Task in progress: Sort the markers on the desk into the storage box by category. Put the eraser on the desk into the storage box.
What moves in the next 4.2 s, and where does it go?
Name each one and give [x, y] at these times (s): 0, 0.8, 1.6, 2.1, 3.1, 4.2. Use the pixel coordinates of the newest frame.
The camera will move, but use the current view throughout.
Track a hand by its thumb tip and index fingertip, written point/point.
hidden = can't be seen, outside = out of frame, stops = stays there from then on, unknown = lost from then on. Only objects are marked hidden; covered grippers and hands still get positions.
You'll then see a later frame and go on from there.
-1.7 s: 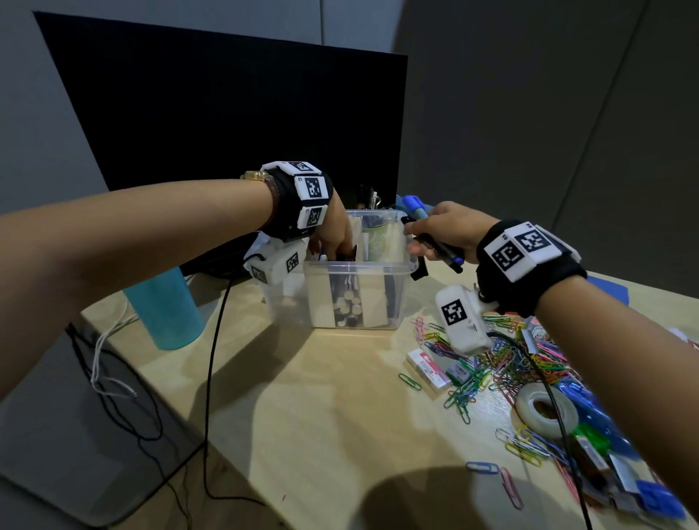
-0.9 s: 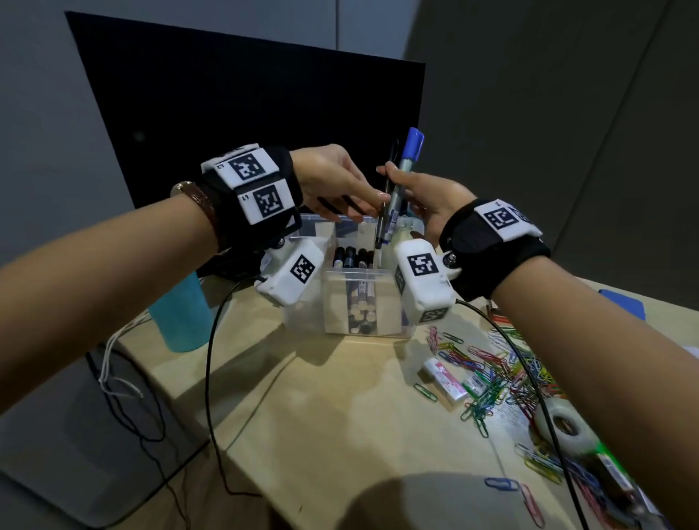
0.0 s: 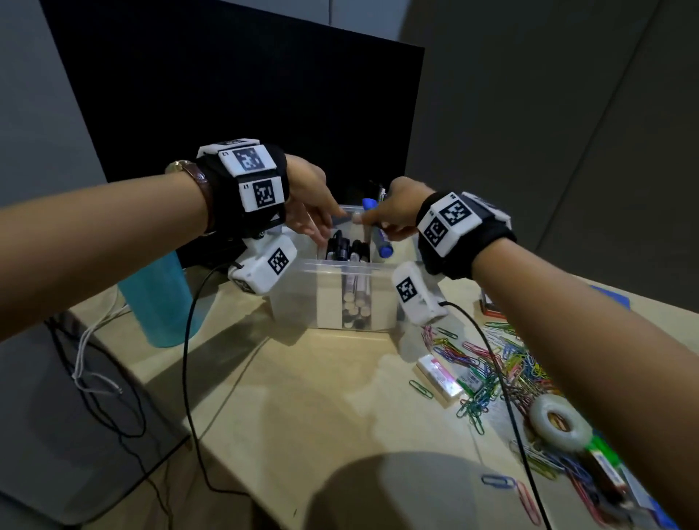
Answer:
blue-capped marker with black pen: [377, 227] hidden [356, 261] stops
small cardboard paper clip box: hidden hidden outside [683, 382] outside outside
left hand: [346, 213]/[331, 229] [491, 206]/[488, 215] [647, 318]/[626, 322] [636, 377]/[612, 343] [670, 360]/[662, 350] [655, 381]/[658, 379]
right hand: [351, 216]/[376, 220] [502, 236]/[504, 254] outside [685, 398]/[671, 345] outside [698, 385]/[693, 356]

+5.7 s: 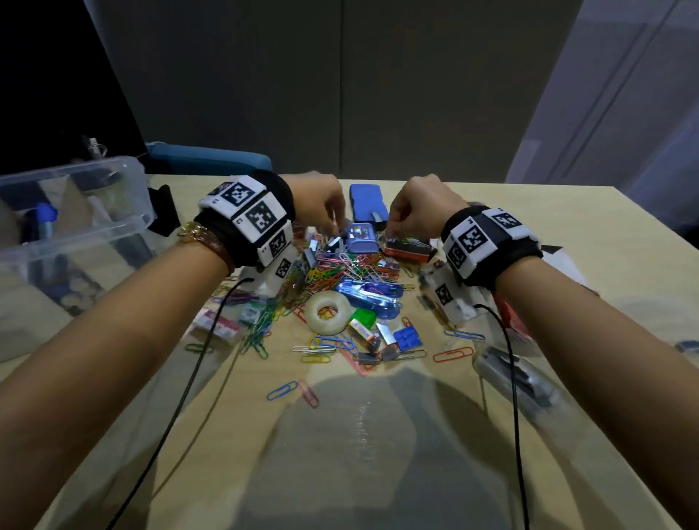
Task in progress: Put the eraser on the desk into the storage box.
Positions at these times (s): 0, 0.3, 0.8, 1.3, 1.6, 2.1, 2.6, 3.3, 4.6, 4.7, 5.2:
bunch of coloured paper clips: hidden [332, 261] [336, 247] [358, 217] [363, 214] [366, 211] [393, 199] [430, 161] [413, 241] [414, 241] [410, 244]
left hand: [341, 232]/[341, 226] [333, 285]/[319, 262] [296, 249]/[301, 246] [330, 214]/[337, 216] [356, 214]/[359, 216] [355, 195]/[354, 200] [386, 190]/[387, 225] [387, 199]/[394, 210] [382, 235]/[375, 236] [383, 235]/[375, 235] [396, 250]/[380, 240]
right hand: [391, 228]/[393, 230] [333, 276]/[366, 256] [363, 245]/[363, 241] [379, 216]/[373, 212] [371, 202]/[372, 200] [375, 220]/[374, 212] [399, 193]/[397, 189] [445, 154]/[449, 149] [431, 244]/[422, 234] [434, 250]/[430, 240] [417, 241]/[414, 235]

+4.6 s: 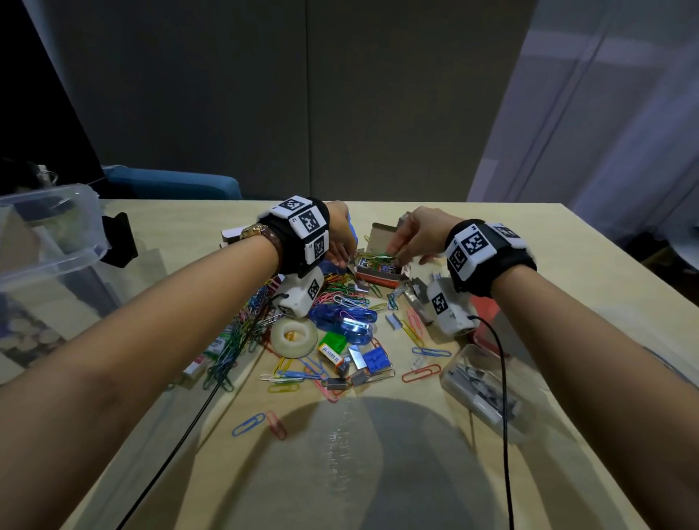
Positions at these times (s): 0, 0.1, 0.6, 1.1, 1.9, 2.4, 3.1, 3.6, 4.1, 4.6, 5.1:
red whiteboard eraser: [487, 319] [487, 319] [487, 319] [487, 319] [487, 319] [487, 319] [487, 319] [487, 312] [471, 269] [315, 174] [242, 212]
left hand: [350, 256]/[344, 257] [351, 256]/[343, 257] [365, 271]/[348, 261] [358, 263]/[350, 252] [360, 256]/[358, 257] [328, 306]/[336, 291] [460, 283]/[443, 285] [480, 294]/[452, 284] [458, 250]/[448, 247] [299, 157]/[296, 170] [244, 190]/[234, 187]
right hand: [397, 264]/[389, 255] [401, 269]/[397, 260] [384, 261]/[381, 256] [383, 263]/[377, 258] [377, 257]/[387, 252] [395, 233]/[408, 259] [537, 283]/[546, 283] [494, 297]/[531, 299] [494, 267]/[526, 246] [378, 213]/[384, 217] [319, 238]/[329, 226]

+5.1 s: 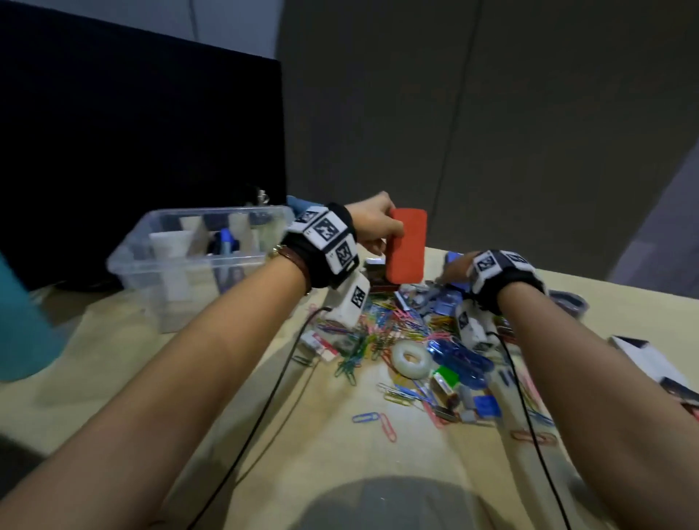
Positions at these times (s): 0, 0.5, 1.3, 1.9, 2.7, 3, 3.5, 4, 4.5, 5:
red whiteboard eraser: [406, 246] [334, 204] [312, 189] [393, 270] [270, 164] [234, 153] [223, 140] [216, 150] [212, 154] [209, 151]
blue whiteboard eraser: [455, 266] [433, 258] [381, 241] [397, 228] [249, 117] [216, 113] [204, 90] [200, 103] [195, 118] [196, 111]
left hand: [400, 231]/[395, 227] [330, 184]/[321, 172] [309, 179]/[340, 185] [409, 230]/[385, 238] [261, 118]/[263, 137] [224, 114]/[230, 129] [216, 91]/[225, 112] [207, 99]/[212, 115] [204, 122]/[216, 141] [204, 118]/[217, 134]
right hand: [443, 282]/[453, 274] [454, 243]/[462, 236] [383, 214]/[408, 225] [456, 198]/[450, 247] [310, 183]/[299, 187] [274, 229]/[273, 223] [270, 278]/[274, 280] [272, 277]/[276, 273] [281, 256]/[281, 248] [281, 272]/[266, 265]

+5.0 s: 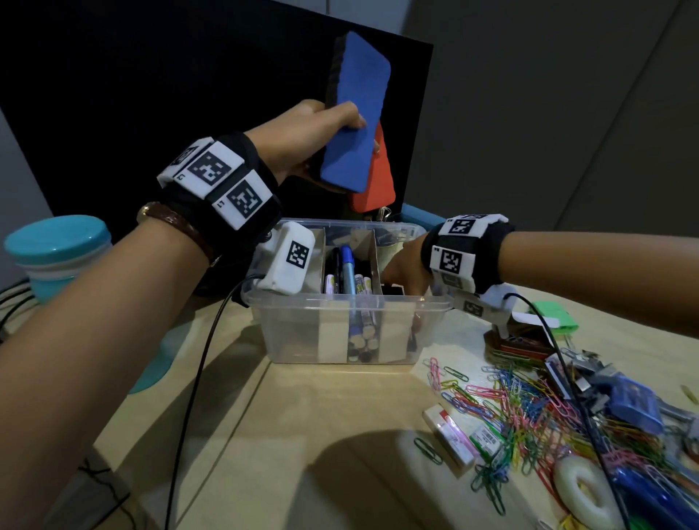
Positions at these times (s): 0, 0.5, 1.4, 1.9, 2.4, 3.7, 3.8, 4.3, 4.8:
red whiteboard eraser: [374, 172] [370, 188] [333, 141] [350, 169] [342, 172] [389, 176] [391, 174] [403, 176] [426, 222]
blue whiteboard eraser: [355, 113] [355, 131] [409, 237] [404, 260] [401, 256] [396, 285] [393, 287] [393, 290] [409, 296]
left hand: [362, 122]/[367, 141] [363, 139]/[364, 157] [328, 145]/[335, 131] [346, 167]/[355, 152] [338, 168]/[346, 159] [374, 165]/[395, 165] [376, 164]/[396, 163] [387, 167]/[406, 164] [410, 208]/[400, 160]
right hand: [407, 312]/[384, 296] [399, 281]/[381, 263] [409, 215]/[419, 201] [407, 257]/[416, 237] [398, 241]/[406, 226] [408, 306]/[389, 274] [411, 308]/[400, 282] [401, 298]/[399, 285] [441, 197]/[424, 157]

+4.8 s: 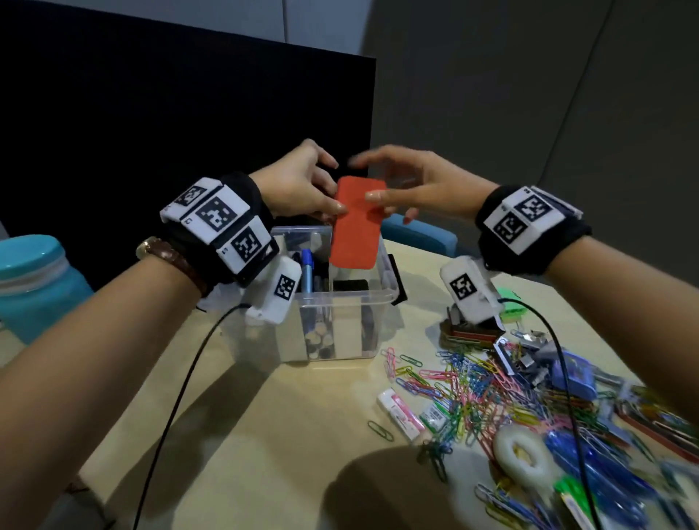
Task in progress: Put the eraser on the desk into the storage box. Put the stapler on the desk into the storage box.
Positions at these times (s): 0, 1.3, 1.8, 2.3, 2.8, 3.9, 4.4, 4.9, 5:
red whiteboard eraser: [357, 222] [362, 304] [368, 316] stops
grey stapler: hidden hidden hidden outside outside outside outside [445, 225] [423, 225]
left hand: [347, 210]/[337, 167] [325, 261]/[336, 254] [321, 260]/[336, 253] [442, 238]/[458, 227] [689, 334]/[697, 338] [662, 339]/[652, 322] [688, 313]/[621, 240] [408, 247]/[393, 233] [352, 233]/[353, 220]
right hand: [369, 199]/[356, 163] [353, 279]/[358, 268] [372, 238]/[347, 231] [602, 235]/[572, 235] outside outside outside [450, 194]/[471, 219] [425, 194]/[449, 217]

